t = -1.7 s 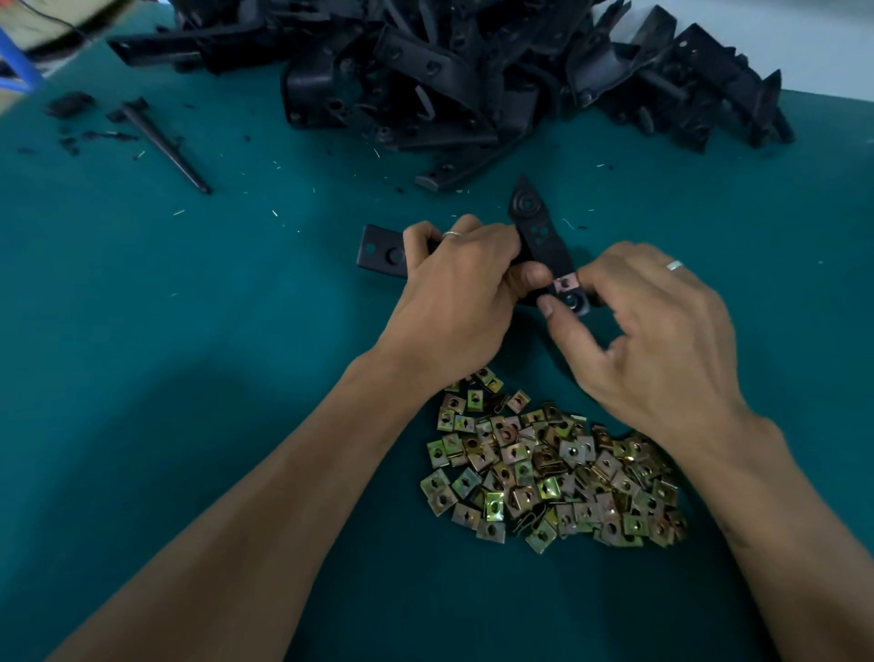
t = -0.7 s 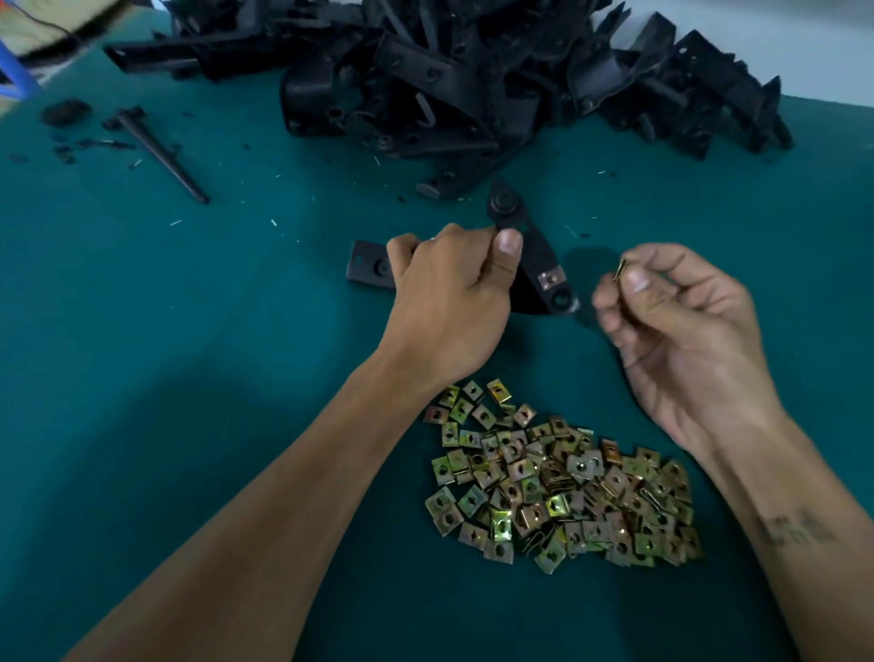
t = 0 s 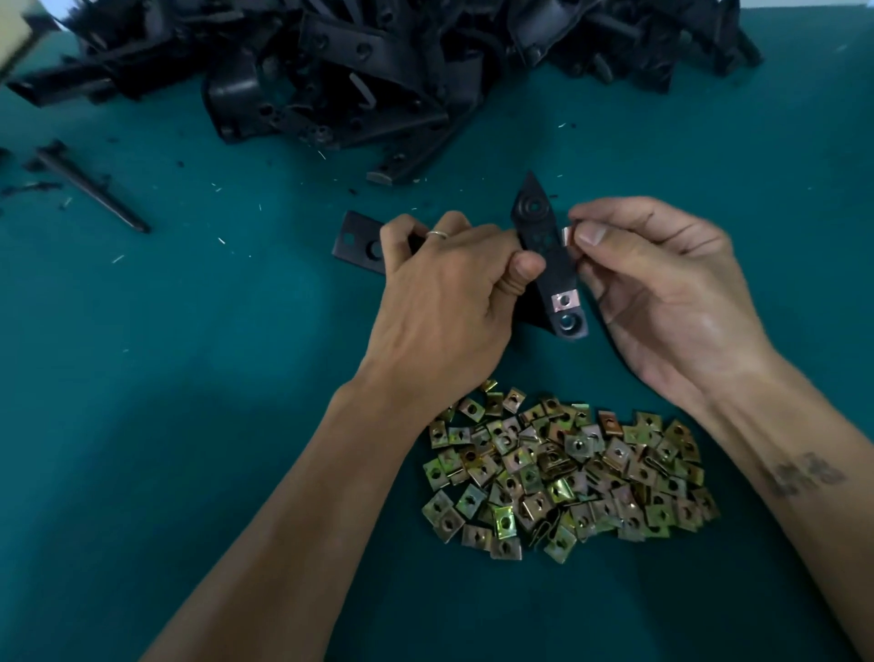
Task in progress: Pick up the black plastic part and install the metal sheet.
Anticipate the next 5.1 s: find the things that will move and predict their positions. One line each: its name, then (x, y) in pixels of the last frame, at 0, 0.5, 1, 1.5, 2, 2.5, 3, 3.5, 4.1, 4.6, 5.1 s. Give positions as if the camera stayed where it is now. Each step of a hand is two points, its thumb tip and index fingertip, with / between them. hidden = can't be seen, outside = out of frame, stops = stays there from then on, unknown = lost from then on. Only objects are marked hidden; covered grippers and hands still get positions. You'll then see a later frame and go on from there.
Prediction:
black plastic bracket: (541, 255) (543, 257) (542, 258) (536, 257) (428, 218) (440, 224) (519, 270) (537, 266) (547, 255) stops
pinkish metal clip: (565, 299) (566, 297) (564, 299) (557, 293) (454, 215) (465, 224) (539, 292) (556, 295) (571, 298) (569, 294) (568, 291)
yellow-green metal clip: (567, 236) (563, 230) (558, 226) (596, 220) (629, 215) (622, 224) (613, 217) (585, 223) (571, 222) (559, 224) (596, 217)
left hand: (532, 227)/(514, 279) (530, 226)/(507, 282) (526, 226)/(505, 281) (511, 224)/(489, 292) (378, 185)/(403, 266) (393, 191)/(411, 275) (484, 232)/(466, 301) (509, 231)/(488, 291) (535, 232)/(509, 279) (530, 231)/(505, 277) (526, 228)/(501, 280)
right hand: (585, 242)/(581, 221) (571, 231)/(578, 218) (559, 234)/(566, 219) (582, 249)/(582, 228) (519, 284)/(505, 243) (635, 228)/(628, 224) (619, 226)/(604, 187) (584, 235)/(576, 208) (576, 236)/(575, 212) (562, 233)/(583, 230) (590, 227)/(588, 201)

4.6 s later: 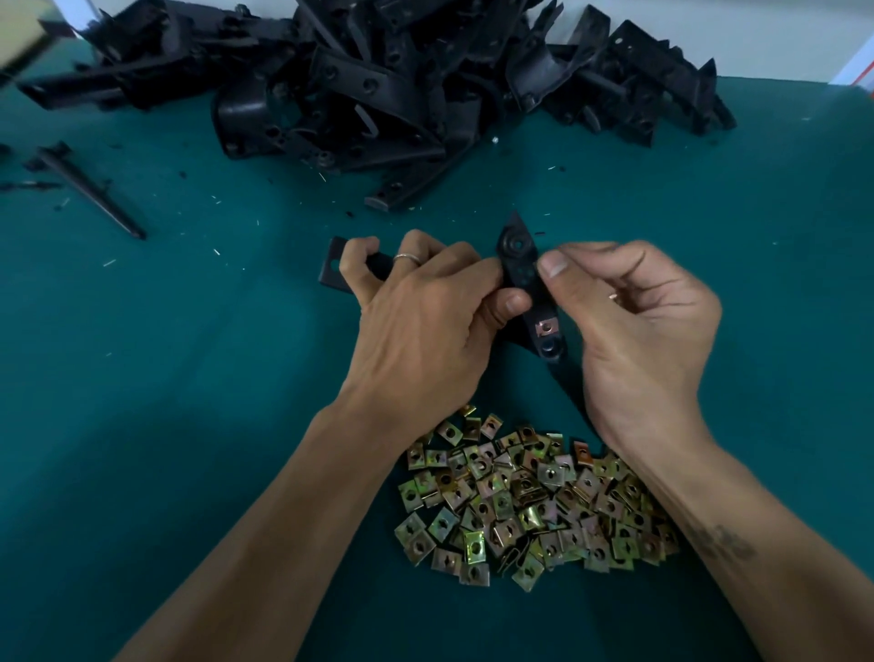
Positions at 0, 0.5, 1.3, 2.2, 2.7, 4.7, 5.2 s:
black plastic bracket: (526, 287) (524, 285) (525, 283) (530, 290) (526, 294) outside hidden
pinkish metal clip: (548, 326) (546, 324) (546, 322) (548, 331) (546, 331) outside hidden
yellow-green metal clip: (541, 261) (575, 256) (563, 263) (551, 270) (543, 271) outside hidden
left hand: (514, 265)/(489, 306) (510, 262)/(485, 308) (510, 260)/(485, 308) (518, 265)/(500, 307) (513, 264)/(491, 313) outside outside
right hand: (544, 269)/(563, 268) (571, 265)/(569, 242) (568, 269)/(578, 234) (559, 263)/(557, 249) (548, 269)/(555, 261) outside outside

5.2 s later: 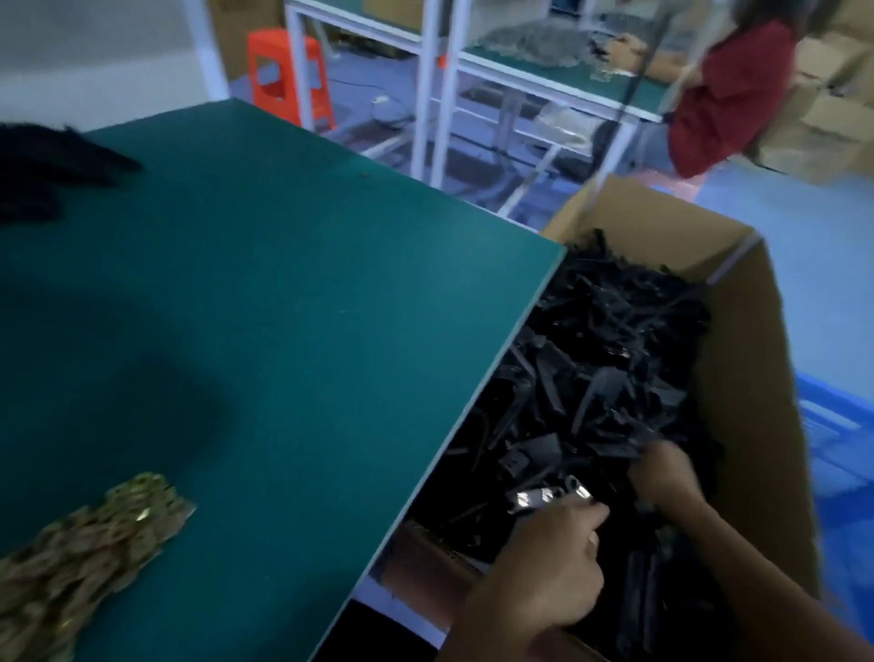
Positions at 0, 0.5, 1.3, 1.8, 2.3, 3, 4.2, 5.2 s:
left hand: (584, 525)/(606, 512) outside outside outside outside outside outside outside
right hand: (638, 467)/(636, 465) (269, 316)/(252, 313) outside outside outside outside outside outside

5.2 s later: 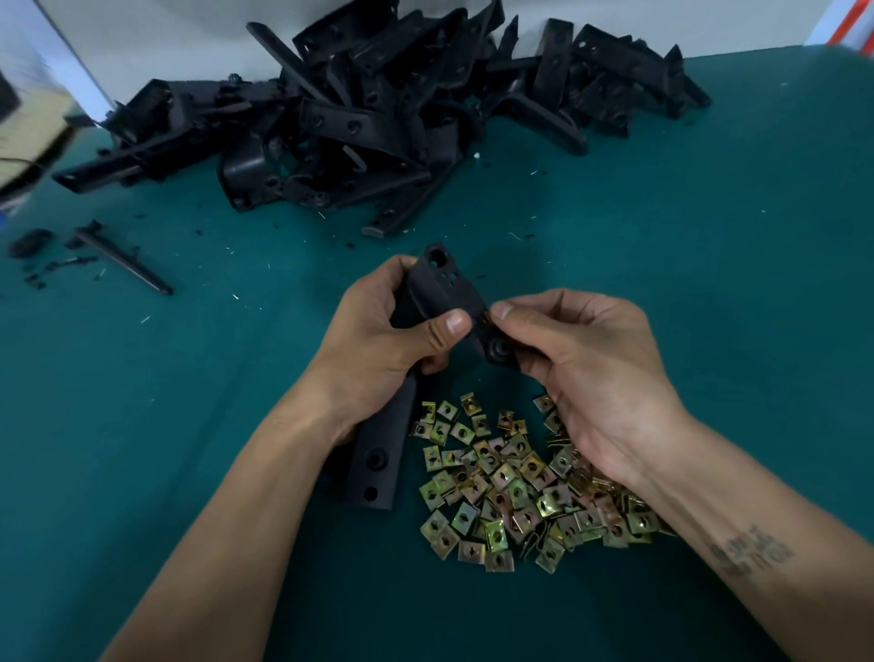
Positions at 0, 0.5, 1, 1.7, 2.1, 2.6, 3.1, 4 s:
black plastic bracket: (412, 348) (403, 344) (403, 361) (419, 369) (422, 372) (420, 367) stops
brass metal clip: (489, 315) (476, 314) (480, 338) (499, 364) (500, 365) (498, 354) stops
brass metal clip: hidden hidden hidden (532, 296) (502, 301) (489, 297) (485, 290) (481, 292)
left hand: (466, 314)/(446, 296) (458, 306)/(439, 293) (471, 327)/(446, 307) (484, 333)/(470, 311) (484, 339)/(473, 317) (497, 326)/(468, 300) (487, 326)/(463, 304) (488, 330)/(465, 307)
right hand: (493, 316)/(500, 318) (530, 328)/(512, 332) (553, 417)/(542, 399) (520, 312)/(519, 290) (503, 286)/(504, 296) (494, 291)/(481, 291) (484, 293)/(496, 294) (482, 295)/(498, 291)

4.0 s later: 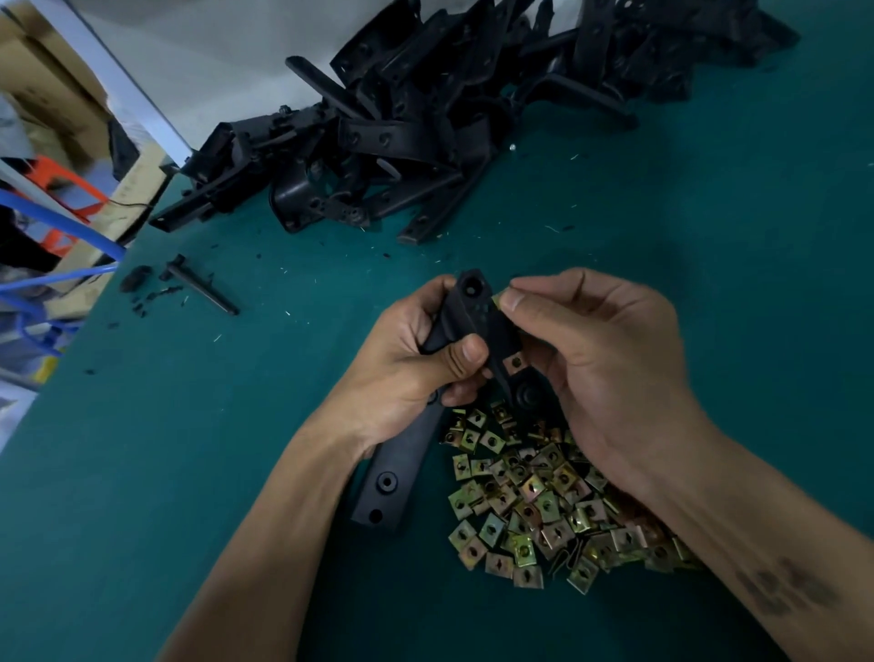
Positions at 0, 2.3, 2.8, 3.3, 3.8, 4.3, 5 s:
black plastic bracket: (576, 93) (576, 93) (576, 93) (576, 93) (593, 63) (425, 285) (460, 313)

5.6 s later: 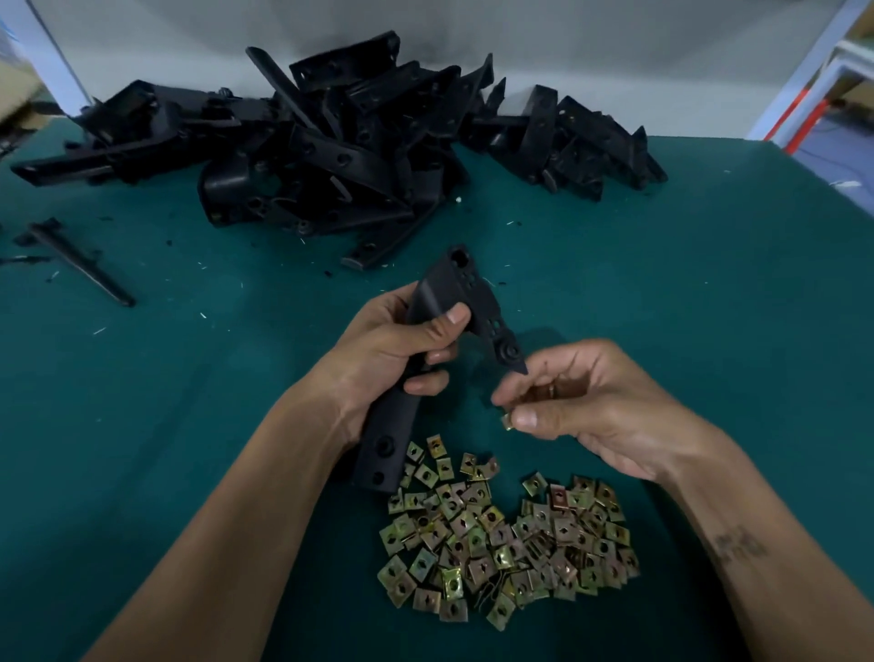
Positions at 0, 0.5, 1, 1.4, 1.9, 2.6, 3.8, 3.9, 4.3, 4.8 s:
black plastic bracket: (418, 348) (429, 343) (441, 348) (438, 352) (434, 354) (420, 348) (457, 368) stops
yellow-green metal clip: (508, 420) (502, 314) (507, 319) (511, 323) (508, 325) (481, 315) (512, 380) stops
left hand: (470, 316)/(461, 319) (481, 323)/(466, 315) (488, 325)/(459, 318) (488, 324)/(460, 317) (484, 324)/(463, 315) (460, 307)/(448, 315) (492, 323)/(483, 372) (493, 325)/(477, 375) (485, 325)/(489, 358) (484, 326)/(489, 358)
right hand: (510, 440)/(499, 405) (506, 325)/(490, 306) (513, 324)/(514, 324) (518, 316)/(515, 318) (516, 327)/(517, 325) (542, 327)/(494, 325) (537, 336)/(521, 302) (537, 335)/(519, 306) (539, 322)/(529, 299) (540, 317)/(531, 303)

